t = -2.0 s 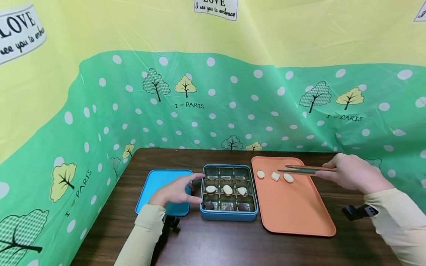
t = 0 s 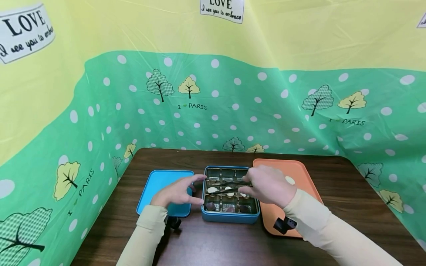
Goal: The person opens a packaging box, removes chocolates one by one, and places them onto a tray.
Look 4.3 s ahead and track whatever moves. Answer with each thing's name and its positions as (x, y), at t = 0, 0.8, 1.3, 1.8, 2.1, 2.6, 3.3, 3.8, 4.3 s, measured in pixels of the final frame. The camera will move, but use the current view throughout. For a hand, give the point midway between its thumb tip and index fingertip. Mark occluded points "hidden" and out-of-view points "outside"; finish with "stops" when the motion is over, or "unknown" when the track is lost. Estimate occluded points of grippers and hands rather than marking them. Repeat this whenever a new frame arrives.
metal tongs: (234, 186) (230, 183) (230, 185) (233, 185) (237, 183) (240, 182) (262, 173) (286, 173) (296, 182)
white oval chocolate: (212, 190) (212, 190) (212, 190) (213, 189) (214, 187) (214, 183) (233, 172) (255, 170) (265, 179)
right hand: (248, 190) (243, 185) (246, 192) (248, 190) (250, 187) (255, 186) (279, 179) (303, 178) (313, 188)

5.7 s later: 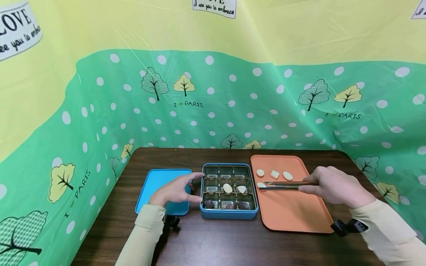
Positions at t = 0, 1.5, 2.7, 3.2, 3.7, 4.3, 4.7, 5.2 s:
metal tongs: (289, 185) (254, 183) (244, 185) (243, 186) (243, 186) (245, 185) (246, 183) (253, 180)
right hand: (308, 190) (270, 190) (261, 193) (257, 191) (259, 192) (261, 193) (265, 192) (271, 189)

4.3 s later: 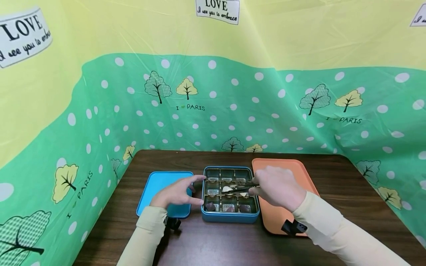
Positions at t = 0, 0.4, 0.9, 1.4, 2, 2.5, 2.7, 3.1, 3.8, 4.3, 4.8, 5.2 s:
metal tongs: (246, 188) (248, 186) (255, 183) (272, 181) (292, 183) (302, 189) (303, 191) (302, 191) (302, 190) (298, 184) (277, 186) (269, 189)
white oval chocolate: (227, 189) (227, 187) (230, 183) (245, 179) (265, 180) (276, 187) (279, 189) stops
right hand: (262, 196) (266, 195) (273, 192) (288, 190) (309, 192) (317, 196) (319, 198) (319, 198) (319, 197) (313, 191) (295, 191) (289, 197)

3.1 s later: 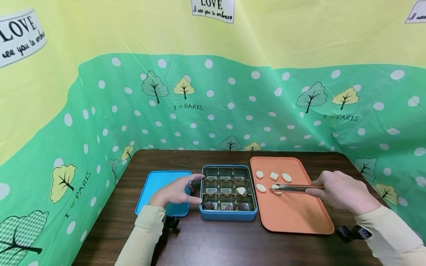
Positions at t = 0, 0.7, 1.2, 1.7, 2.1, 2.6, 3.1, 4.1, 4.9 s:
metal tongs: (300, 188) (299, 188) (295, 182) (274, 183) (267, 187) (261, 186) (258, 186) stops
right hand: (315, 195) (316, 195) (310, 188) (292, 189) (286, 195) (280, 194) (275, 193) stops

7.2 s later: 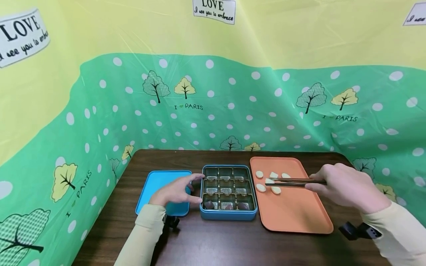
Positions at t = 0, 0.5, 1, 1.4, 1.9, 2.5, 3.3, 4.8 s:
metal tongs: (297, 183) (312, 188) (319, 191) (318, 191) (318, 192) (313, 186) (283, 183) (230, 198)
white heart-shaped chocolate: (270, 181) (285, 185) (292, 189) stops
right hand: (313, 190) (331, 193) (337, 197) (336, 198) (337, 197) (331, 190) (298, 186) (248, 206)

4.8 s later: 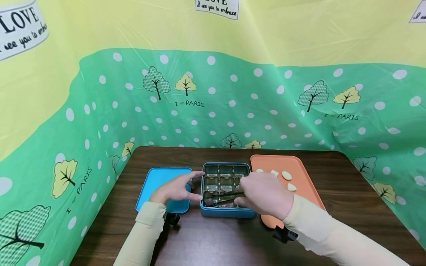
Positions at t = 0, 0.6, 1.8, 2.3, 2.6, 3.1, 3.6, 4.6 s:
metal tongs: (232, 197) (227, 198) (234, 196) (249, 191) (262, 186) (287, 183) (295, 196) (296, 194)
dark chocolate: (209, 202) (209, 201) (211, 199) (220, 193) (232, 185) (254, 181) (265, 195) (266, 201)
right hand: (249, 205) (242, 204) (250, 201) (270, 199) (281, 192) (303, 190) (312, 200) (314, 201)

